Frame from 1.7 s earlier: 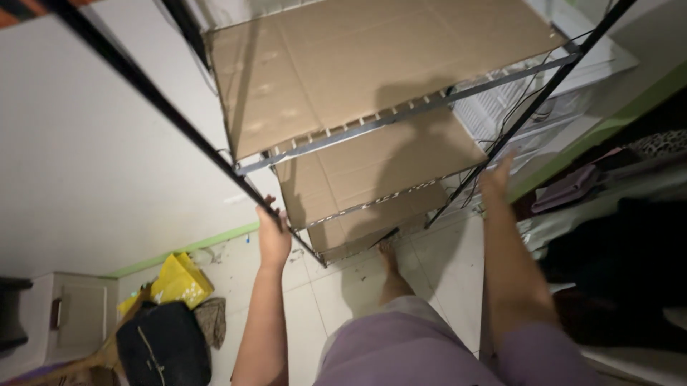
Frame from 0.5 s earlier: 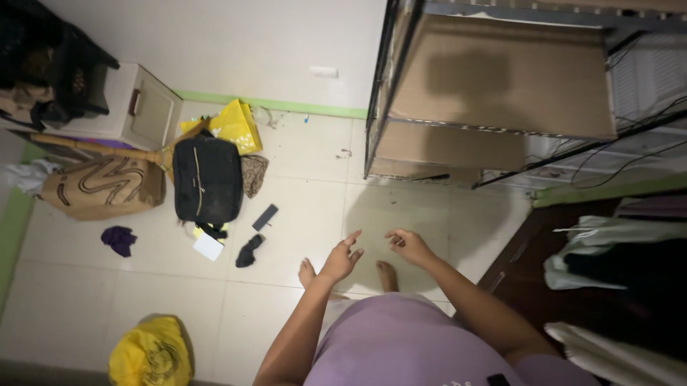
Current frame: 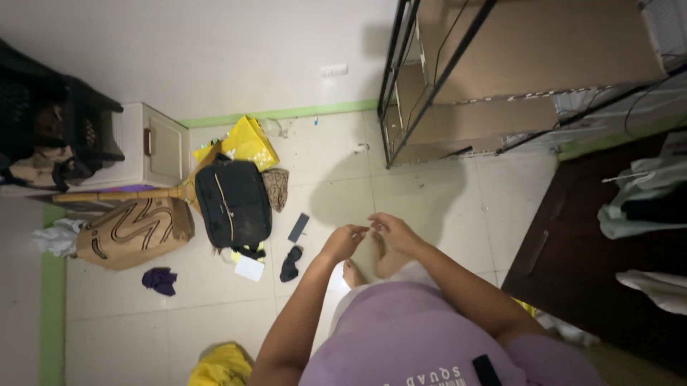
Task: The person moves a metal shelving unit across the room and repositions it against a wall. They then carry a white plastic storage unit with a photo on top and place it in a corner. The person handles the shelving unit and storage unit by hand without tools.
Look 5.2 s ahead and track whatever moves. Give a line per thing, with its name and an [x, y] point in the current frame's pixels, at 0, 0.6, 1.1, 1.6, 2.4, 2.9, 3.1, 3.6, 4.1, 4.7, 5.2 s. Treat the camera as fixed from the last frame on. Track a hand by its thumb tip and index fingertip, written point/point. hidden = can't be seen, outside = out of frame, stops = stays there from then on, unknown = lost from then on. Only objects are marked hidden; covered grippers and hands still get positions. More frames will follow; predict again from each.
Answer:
black metal shelving unit with cardboard-lined shelves: [505, 75] [505, 75] [505, 75] [505, 75] [525, 37] [528, 15] [522, 3] outside stops
left hand: [364, 235]/[367, 230] [353, 202]/[359, 195] [374, 193]/[368, 193] [367, 194]/[370, 188] [495, 12]/outside [489, 25]/outside [486, 33]/outside [400, 169]/[413, 148] [413, 297]/[415, 301] outside outside
right hand: [383, 229]/[370, 221] [396, 188]/[383, 178] [423, 191]/[411, 181] [397, 189]/[388, 180] [433, 68]/[449, 47] [444, 74]/[491, 47] [442, 72]/[476, 51] [415, 182]/[422, 173] [414, 312]/[420, 308] outside outside

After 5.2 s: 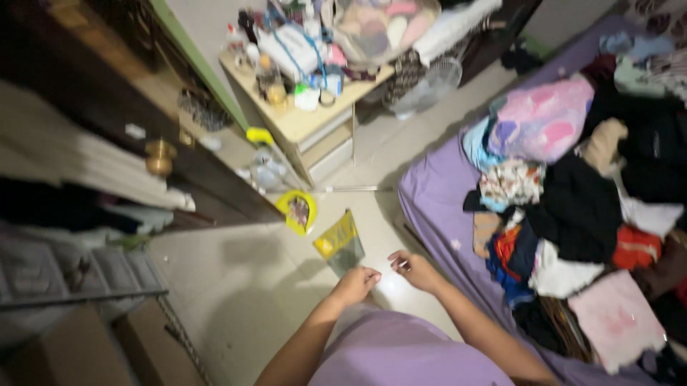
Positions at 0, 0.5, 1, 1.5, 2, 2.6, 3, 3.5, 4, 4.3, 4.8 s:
left hand: [378, 277]/[379, 275] [354, 197]/[354, 192] [332, 87]/[303, 70] [318, 65]/[287, 58] [310, 51]/[301, 45] [312, 40]/[307, 36] [305, 35]/[300, 27] [313, 33]/[302, 23] [319, 41]/[306, 33] [336, 55]/[332, 52] [362, 78]/[362, 82]
right hand: [391, 266]/[388, 257] [369, 198]/[363, 193] [335, 92]/[323, 71] [330, 73]/[315, 53] [316, 47]/[311, 47] [321, 41]/[315, 39] [312, 38]/[306, 36] [317, 39]/[312, 39] [319, 44]/[313, 46] [355, 65]/[347, 66] [365, 87]/[364, 88]

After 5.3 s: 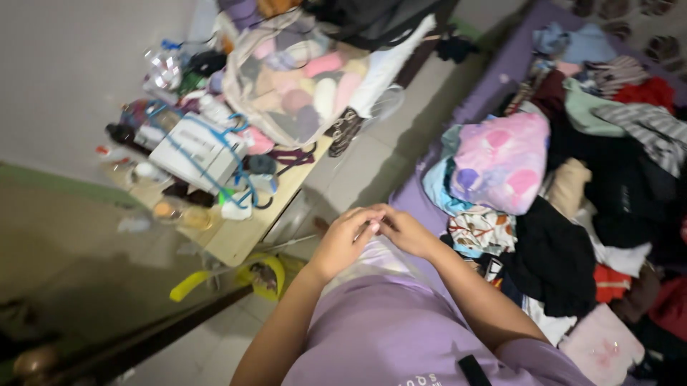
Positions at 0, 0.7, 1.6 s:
left hand: [376, 226]/[381, 214] [440, 85]/[443, 81] outside
right hand: [376, 225]/[368, 212] [437, 95]/[429, 96] outside

